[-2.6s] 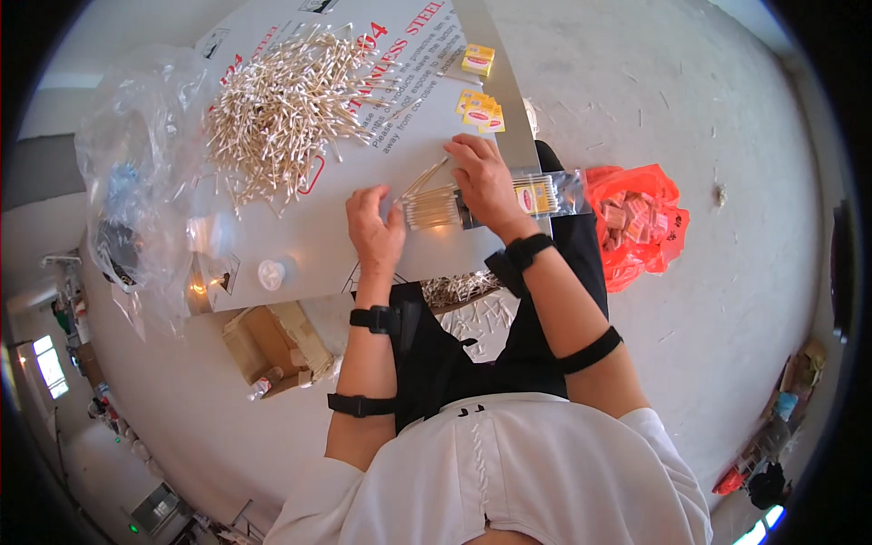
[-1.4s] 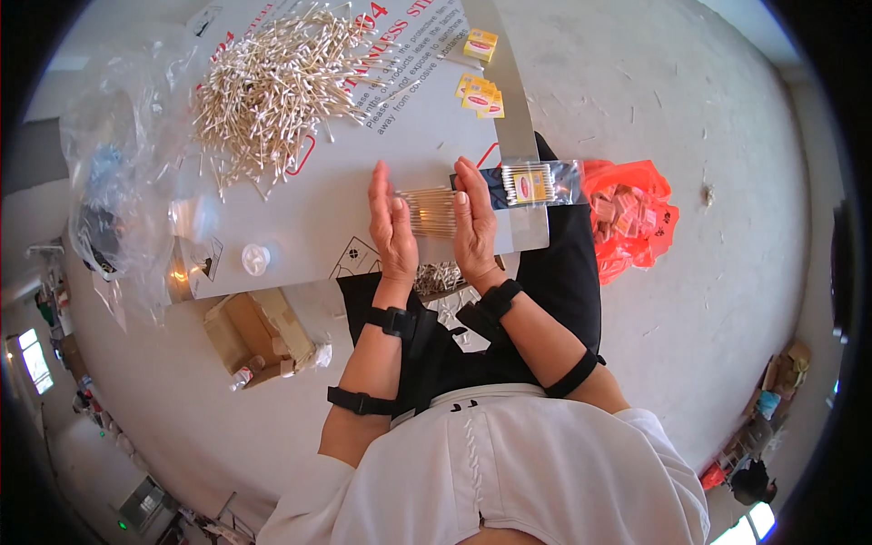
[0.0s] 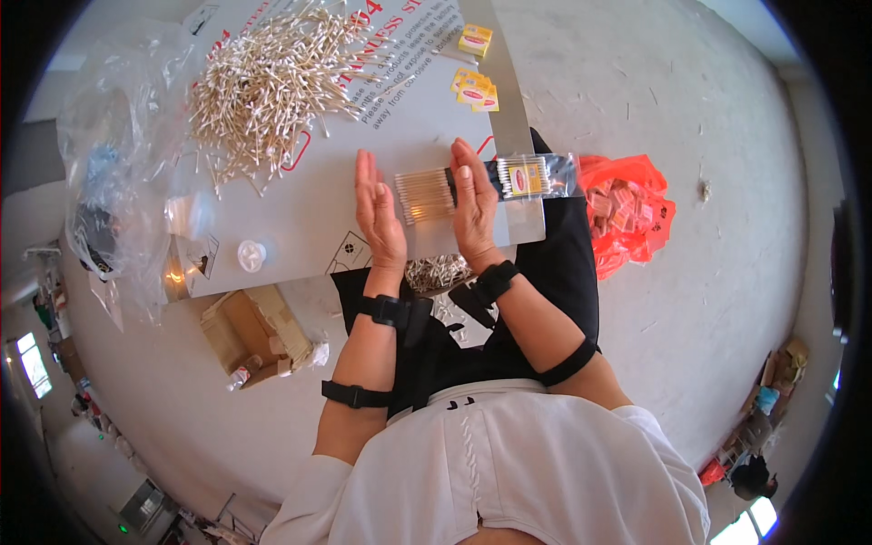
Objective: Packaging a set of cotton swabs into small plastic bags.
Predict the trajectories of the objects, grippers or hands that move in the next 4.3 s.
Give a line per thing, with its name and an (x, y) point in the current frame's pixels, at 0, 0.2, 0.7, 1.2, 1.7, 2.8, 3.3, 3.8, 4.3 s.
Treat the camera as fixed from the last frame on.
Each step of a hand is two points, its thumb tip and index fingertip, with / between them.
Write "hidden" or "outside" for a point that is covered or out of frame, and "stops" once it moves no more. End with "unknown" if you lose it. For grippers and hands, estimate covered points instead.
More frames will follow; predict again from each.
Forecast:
left hand: (385, 182)/(363, 152) (378, 208)/(351, 175) (383, 192)/(382, 186) (390, 181)/(396, 177) (387, 178)/(391, 173) (374, 185)/(375, 176) (403, 164)/(405, 158) (388, 191)/(391, 182) (415, 187)/(414, 185)
right hand: (461, 167)/(457, 145) (485, 182)/(479, 163) (458, 197)/(460, 192) (428, 187)/(430, 184) (424, 183)/(428, 181) (457, 268)/(460, 263) (432, 246)/(423, 241) (432, 238)/(426, 236) (444, 233)/(450, 231)

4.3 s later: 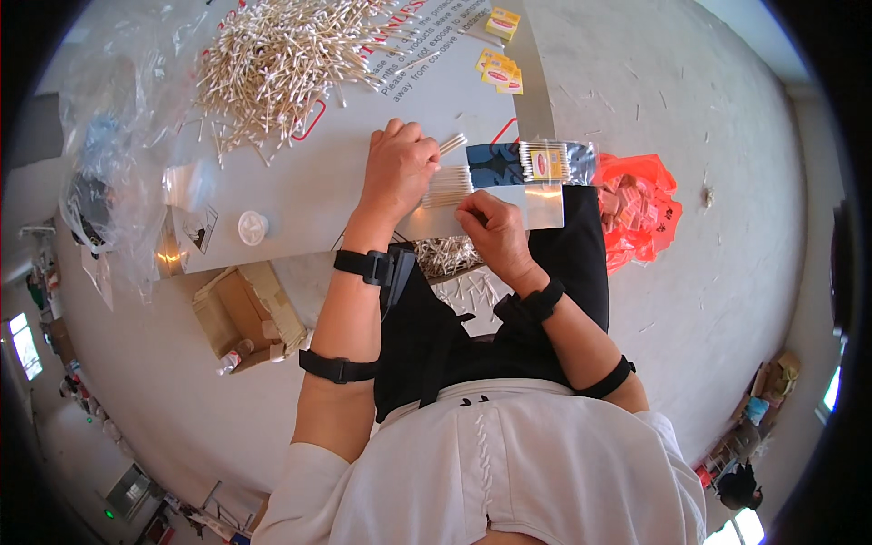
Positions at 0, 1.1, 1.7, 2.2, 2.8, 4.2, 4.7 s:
single cotton swab: hidden (385, 188) (458, 294) (447, 267) (470, 270) stops
left hand: (432, 165)/(432, 163) (379, 191)/(382, 207) (440, 302)/(459, 309) (427, 256)/(440, 285) (453, 254)/(465, 273) (457, 254)/(471, 266) (459, 263)/(468, 260)
right hand: (459, 215)/(466, 213) (443, 242)/(441, 229) (489, 309)/(478, 309) (493, 293)/(469, 303) (500, 285)/(486, 305) (510, 267)/(495, 279) (511, 277)/(500, 280)

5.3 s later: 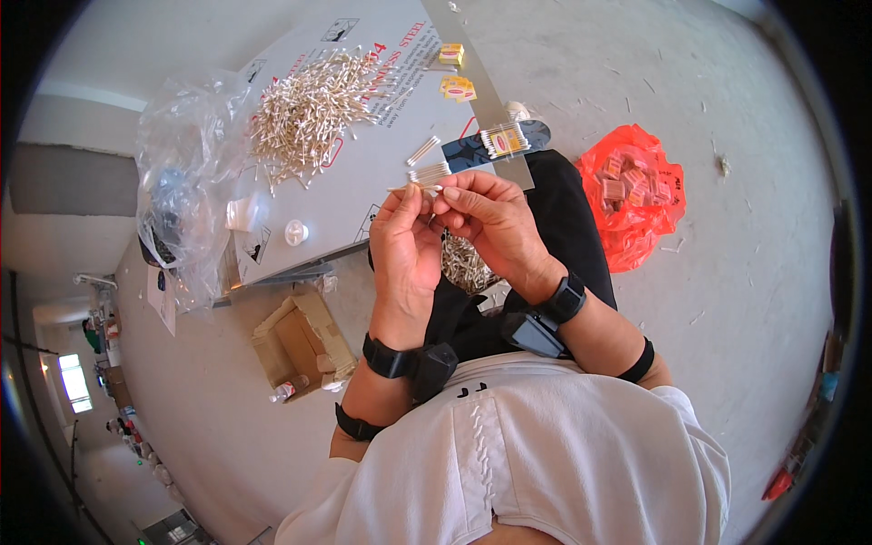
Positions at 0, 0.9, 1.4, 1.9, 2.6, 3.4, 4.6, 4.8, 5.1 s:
single cotton swab: (416, 189) (402, 196) (401, 189) (399, 187) (415, 193) (442, 192) stops
left hand: (405, 185)/(418, 190) (396, 185)/(406, 199) (395, 184)/(401, 198) (401, 182)/(405, 197) (395, 182)/(400, 186) (434, 198)/(431, 196) (441, 195)/(440, 196) stops
right hand: (450, 187)/(441, 186) (451, 186)/(441, 182) (446, 191)/(441, 185) (442, 195)/(437, 193) (444, 190)/(436, 182) (465, 180)/(445, 177) (451, 184)/(446, 170) (463, 173)/(452, 165) (458, 173)/(443, 171)

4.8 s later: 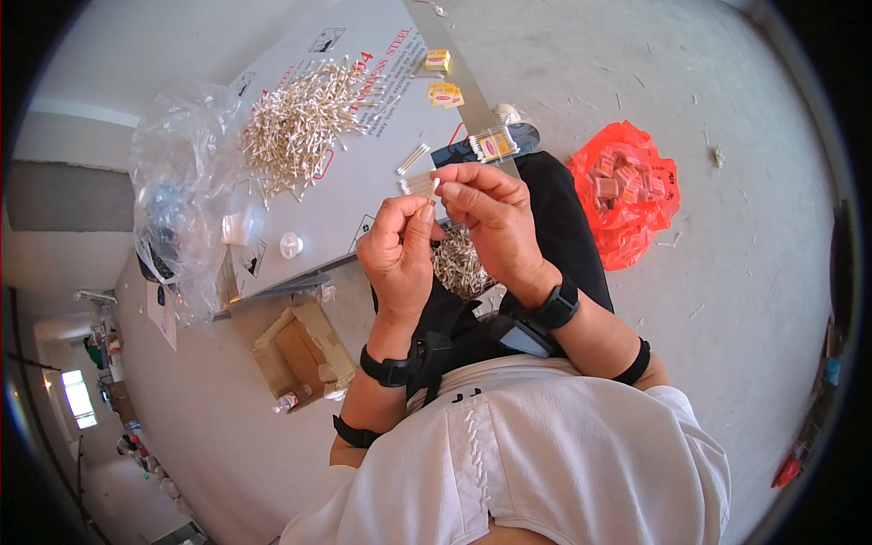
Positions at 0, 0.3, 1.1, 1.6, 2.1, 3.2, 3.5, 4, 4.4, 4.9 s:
single cotton swab: (432, 196) (431, 200) (425, 206) (436, 221) (435, 211) (422, 171) hidden hidden hidden hidden
left hand: (427, 205)/(428, 208) (427, 207)/(428, 209) (424, 209)/(423, 207) (436, 223)/(436, 224) (432, 214)/(431, 218) (386, 207)/(388, 206) (415, 159)/(410, 152) (411, 169)/(407, 156) (400, 169)/(397, 153) (448, 211)/(423, 163)
right hand: (449, 182)/(438, 175) (444, 182)/(429, 181) (437, 213)/(427, 195) (440, 223)/(433, 212) (442, 200)/(432, 199) (433, 171)/(432, 167) (443, 219)/(441, 223) (457, 176)/(456, 170) (440, 157)/(436, 141) (471, 182)/(468, 175)

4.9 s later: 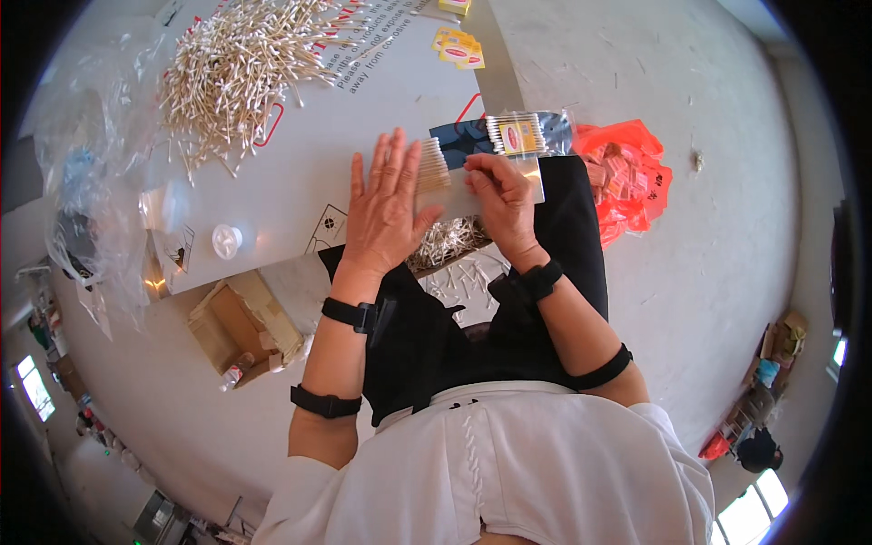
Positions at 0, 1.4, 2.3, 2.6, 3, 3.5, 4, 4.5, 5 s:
right hand: (474, 171)/(470, 161) (453, 183)/(451, 174) (452, 175)/(449, 160) (449, 180)/(445, 167) (449, 173)/(445, 158) (446, 160)/(443, 143) (434, 133)/(435, 122) (449, 195)/(440, 163) (415, 128)/(408, 113)

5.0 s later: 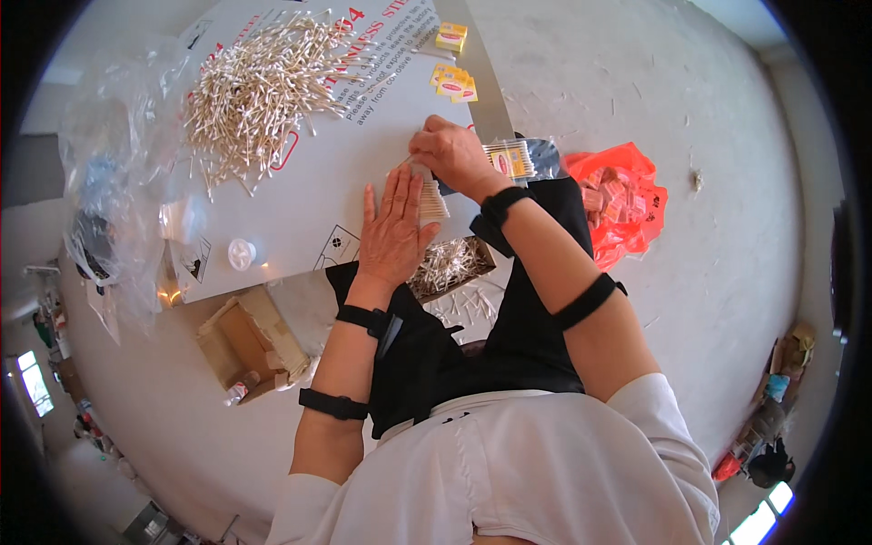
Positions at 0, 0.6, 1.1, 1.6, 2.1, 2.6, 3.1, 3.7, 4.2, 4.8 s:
row of aligned cotton swabs: (429, 199) (428, 199) (427, 187) (455, 173) (466, 167) (473, 163) stops
dark blue patterned strip: (452, 165) (452, 165) (464, 169) (476, 157) (484, 164) hidden hidden (463, 161) stops
left hand: (436, 223)/(418, 174) (438, 225)/(415, 174) (439, 221)/(414, 168) (470, 205)/(445, 150) (483, 199)/(455, 144) (498, 194)/(469, 139) (462, 154)/(449, 124) (487, 188)/(452, 142) (496, 190)/(460, 141) (459, 152)/(434, 123)
right hand: (416, 157)/(410, 144) (445, 214)/(434, 176) (484, 208)/(495, 151) (476, 212)/(477, 158) (496, 195)/(516, 140) (497, 195)/(512, 143) (531, 146)/(523, 149) (484, 185)/(505, 140) (487, 189)/(503, 142) (535, 170)/(525, 167)

